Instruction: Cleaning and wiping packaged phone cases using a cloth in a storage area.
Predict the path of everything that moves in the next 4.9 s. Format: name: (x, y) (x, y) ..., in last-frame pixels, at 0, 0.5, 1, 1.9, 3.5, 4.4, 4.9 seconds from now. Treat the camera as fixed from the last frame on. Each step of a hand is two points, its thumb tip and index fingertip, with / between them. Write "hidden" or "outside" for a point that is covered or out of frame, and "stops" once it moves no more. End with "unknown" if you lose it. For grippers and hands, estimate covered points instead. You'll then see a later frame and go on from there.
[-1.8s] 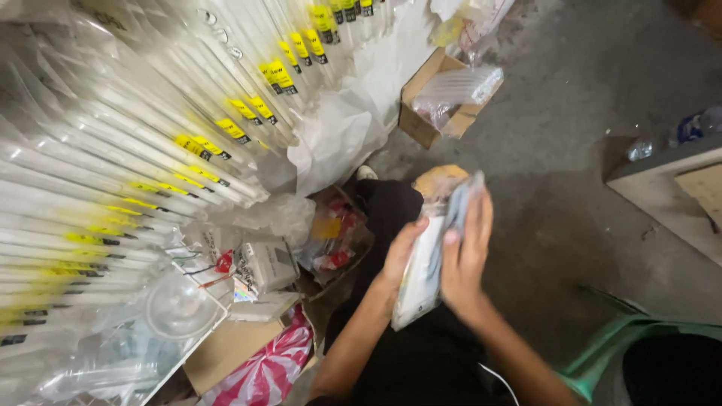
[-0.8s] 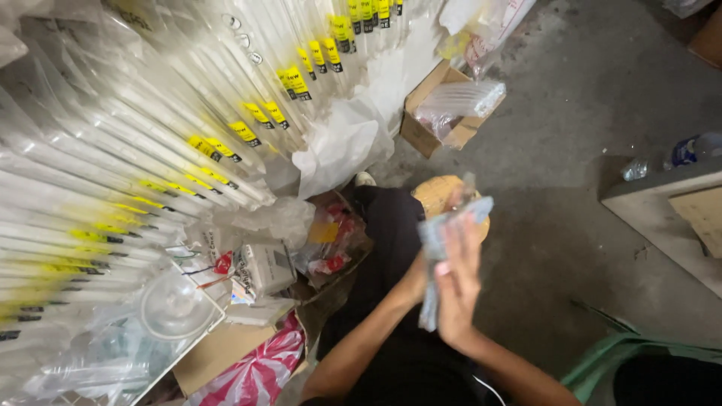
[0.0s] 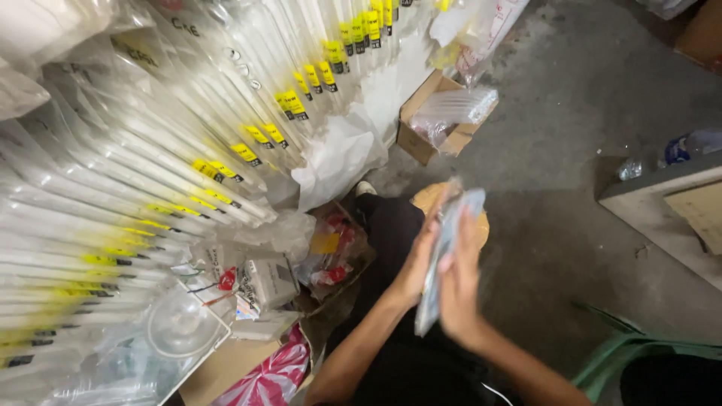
phone case in clear plastic packaging: (435, 262) (418, 277) (393, 277) (407, 275) (399, 298) (395, 281) (401, 298)
blue-gray wiping cloth: (451, 231) (438, 227) (430, 225) (430, 233) (399, 256) (398, 275) (411, 259)
left hand: (444, 225)/(451, 191) (418, 216)/(433, 218) (409, 202)/(437, 204) (402, 223)/(429, 232) (396, 235)/(427, 233) (405, 238)/(429, 241) (409, 237)/(435, 240)
right hand: (439, 256)/(447, 215) (415, 256)/(417, 225) (401, 263)/(401, 246) (427, 242)/(440, 207) (382, 283)/(380, 247) (380, 299)/(389, 276) (396, 282)/(394, 250)

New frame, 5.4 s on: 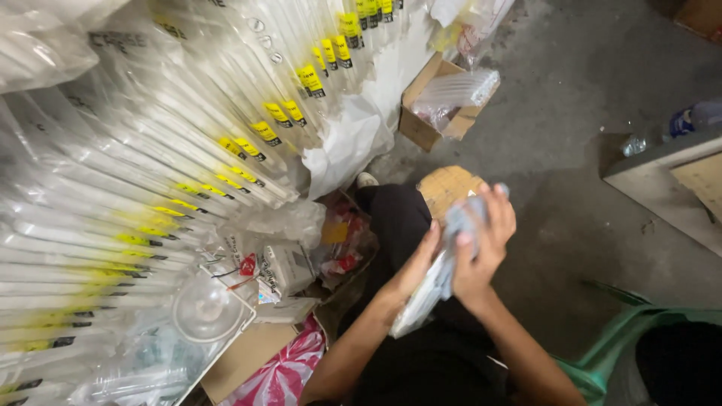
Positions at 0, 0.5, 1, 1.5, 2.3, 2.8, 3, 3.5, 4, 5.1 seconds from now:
phone case in clear plastic packaging: (430, 282) (426, 265) (441, 287) (460, 286) (449, 266) (439, 257) (428, 256) (424, 261) (423, 260) (426, 253)
blue-gray wiping cloth: (464, 228) (442, 279) (472, 242) (478, 239) (474, 215) (468, 195) (442, 206) (431, 219) (435, 205) (445, 201)
left hand: (434, 233)/(450, 221) (433, 231)/(443, 227) (463, 226)/(481, 237) (479, 224)/(503, 233) (439, 209)/(478, 202) (458, 214)/(464, 193) (439, 218)/(448, 203) (422, 191)/(446, 198) (416, 185)/(445, 202) (430, 229)/(434, 220)
right hand: (455, 239)/(452, 206) (443, 283)/(443, 282) (462, 269)/(472, 233) (475, 268)/(467, 236) (481, 212)/(484, 180) (457, 195)/(484, 173) (433, 214)/(451, 204) (419, 251)/(432, 226) (423, 229)/(436, 193) (444, 208)/(455, 174)

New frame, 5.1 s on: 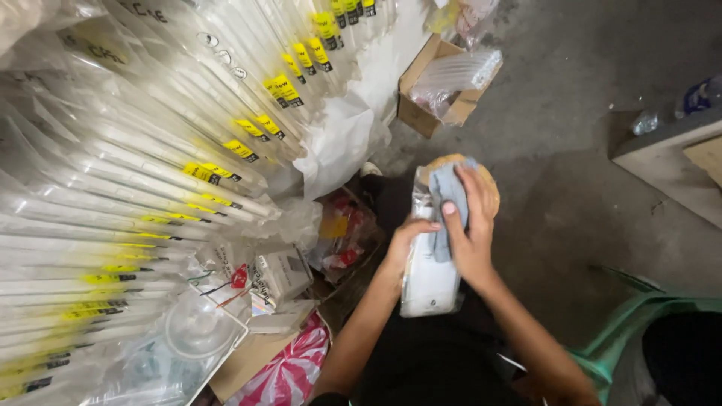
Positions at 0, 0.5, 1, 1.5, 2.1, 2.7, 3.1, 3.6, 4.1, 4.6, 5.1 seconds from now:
phone case in clear plastic packaging: (428, 250) (418, 224) (406, 239) (408, 242) (414, 235) (428, 250) (424, 236) (414, 230) (435, 234) (431, 241) (424, 286)
blue-gray wiping cloth: (447, 201) (448, 237) (406, 244) (406, 271) (402, 275) (433, 227) (431, 277) (411, 284) (403, 279) (395, 299) (436, 291)
left hand: (432, 226)/(436, 216) (404, 187)/(370, 164) (399, 224)/(404, 201) (390, 210)/(413, 179) (409, 251)/(418, 215) (432, 227)/(430, 209) (422, 213)/(429, 193) (399, 200)/(412, 202) (429, 218)/(441, 227) (415, 221)/(424, 197) (436, 242)/(449, 212)
right hand: (445, 208)/(458, 171) (440, 232)/(439, 202) (401, 278)/(402, 231) (407, 302)/(397, 265) (403, 303)/(399, 259) (429, 263)/(433, 223) (415, 292)/(433, 239) (414, 270)/(427, 234) (392, 281)/(401, 236) (388, 326)/(387, 285) (443, 278)/(440, 241)

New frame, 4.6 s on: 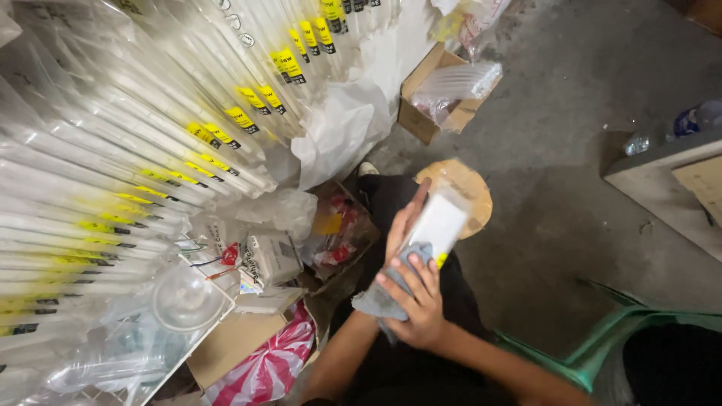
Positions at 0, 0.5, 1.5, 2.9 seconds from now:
phone case in clear plastic packaging: (430, 235) (420, 274) (493, 250) (458, 263)
blue-gray wiping cloth: (390, 288) (431, 282) (513, 243) (484, 222)
left hand: (415, 213)/(426, 191) (435, 231)/(450, 204) (512, 245)/(524, 192) (471, 232)/(483, 202)
right hand: (381, 314)/(383, 273) (439, 269)/(439, 234) (502, 233)/(512, 216) (487, 214)/(484, 186)

